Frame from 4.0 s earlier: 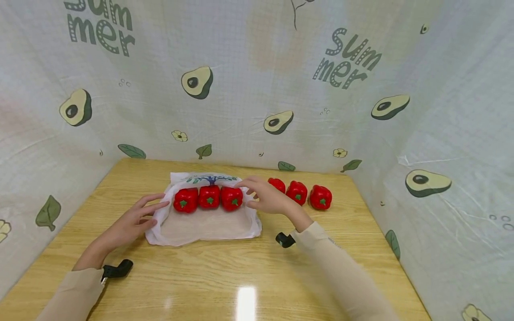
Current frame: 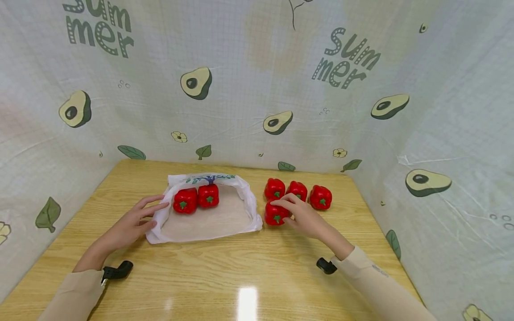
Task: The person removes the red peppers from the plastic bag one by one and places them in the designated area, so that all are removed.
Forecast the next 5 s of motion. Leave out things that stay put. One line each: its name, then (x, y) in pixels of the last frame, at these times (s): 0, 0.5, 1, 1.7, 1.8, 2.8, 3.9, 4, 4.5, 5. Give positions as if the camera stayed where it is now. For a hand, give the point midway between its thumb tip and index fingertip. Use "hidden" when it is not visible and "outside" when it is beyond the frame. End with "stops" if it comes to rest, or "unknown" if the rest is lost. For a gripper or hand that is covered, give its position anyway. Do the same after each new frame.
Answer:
right hand: (279, 214) (278, 216) (278, 218) (279, 218) (279, 218) (237, 196) (206, 195) stops

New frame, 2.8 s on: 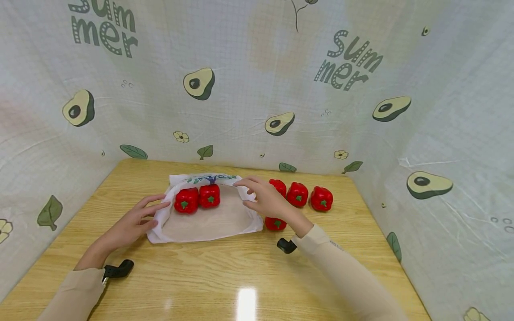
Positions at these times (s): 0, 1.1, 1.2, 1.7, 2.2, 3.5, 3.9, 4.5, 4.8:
red bell pepper: (209, 196) (209, 196) (209, 196) (208, 198) (209, 198) (259, 198) (284, 200) (305, 211) (306, 214)
right hand: (238, 196) (208, 195) (207, 195) (207, 196) (208, 196) (261, 199) (287, 201) (311, 212) (311, 215)

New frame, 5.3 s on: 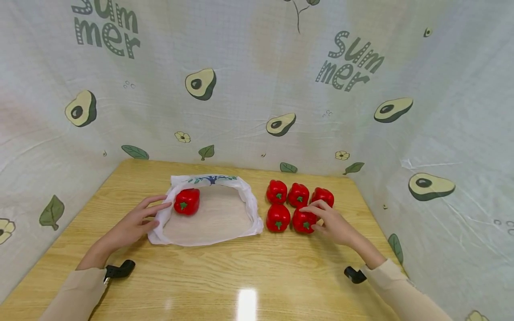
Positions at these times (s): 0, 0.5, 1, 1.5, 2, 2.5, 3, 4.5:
right hand: (309, 222) (308, 223) (308, 223) (309, 223) (302, 211) (261, 198) (217, 194) (181, 200)

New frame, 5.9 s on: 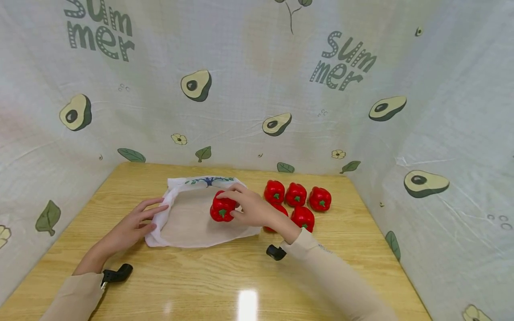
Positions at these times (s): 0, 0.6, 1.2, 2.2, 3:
red bell pepper: (223, 207) (276, 201) (319, 207) (330, 222) (328, 225)
right hand: (224, 207) (280, 203) (325, 209) (337, 223) (335, 225)

